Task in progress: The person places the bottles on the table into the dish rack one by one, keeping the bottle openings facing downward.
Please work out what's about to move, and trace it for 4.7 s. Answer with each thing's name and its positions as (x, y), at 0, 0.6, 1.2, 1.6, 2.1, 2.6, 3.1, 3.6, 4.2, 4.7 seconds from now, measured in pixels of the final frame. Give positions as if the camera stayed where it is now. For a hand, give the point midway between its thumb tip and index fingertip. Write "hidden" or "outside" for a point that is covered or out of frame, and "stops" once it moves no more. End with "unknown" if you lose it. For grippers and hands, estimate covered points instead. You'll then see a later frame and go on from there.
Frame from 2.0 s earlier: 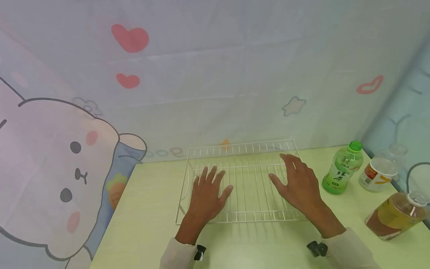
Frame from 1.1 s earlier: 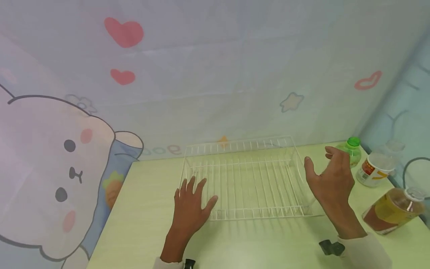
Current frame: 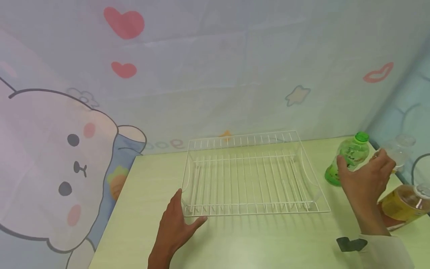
green tea bottle: (349, 156) (349, 156) (349, 156) (347, 157) (347, 157) (348, 153) (346, 151) (340, 150) (323, 150) (318, 152)
right hand: (349, 152) (345, 154) (343, 155) (343, 156) (344, 156) (346, 151) (341, 148) (333, 145) (319, 146) (309, 149)

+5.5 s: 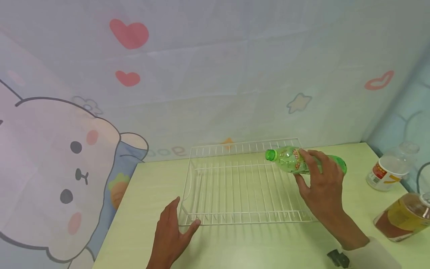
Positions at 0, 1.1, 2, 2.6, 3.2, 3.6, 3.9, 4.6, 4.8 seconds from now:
green tea bottle: (305, 161) (271, 177) (252, 193) (252, 193) (249, 191) (242, 187) (241, 185) (244, 184) (245, 185)
left hand: (189, 203) (201, 199) (222, 199) (222, 203) (219, 202) (214, 200) stops
right hand: (292, 163) (260, 179) (243, 195) (243, 195) (245, 191) (251, 186) (258, 179) (267, 171) (264, 172)

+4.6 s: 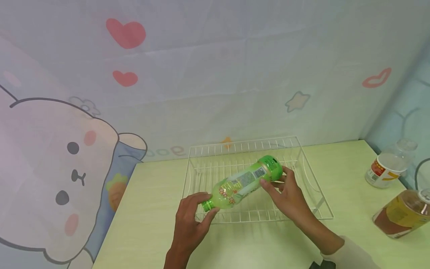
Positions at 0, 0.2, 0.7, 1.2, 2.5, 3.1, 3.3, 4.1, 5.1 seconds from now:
green tea bottle: (243, 183) (245, 183) (246, 184) (247, 185) (249, 183) (245, 179) (241, 177) (226, 171) (217, 164)
left hand: (213, 198) (213, 199) (214, 200) (216, 202) (206, 205) (201, 209) stops
right hand: (266, 170) (263, 171) (263, 170) (262, 170) (266, 166) (261, 160) (258, 157) (233, 150) (220, 144)

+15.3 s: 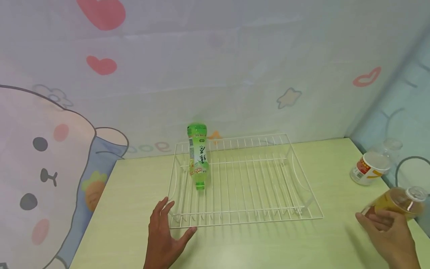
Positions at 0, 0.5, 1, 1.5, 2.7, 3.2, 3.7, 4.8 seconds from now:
yellow and brown labeled bottle: (394, 206) (394, 206) (394, 206) (394, 206) (390, 205) (388, 197) (383, 188) (357, 174)
right hand: (359, 207) (371, 219) (388, 208) (382, 199) (384, 198) (379, 189) (373, 186) (346, 174)

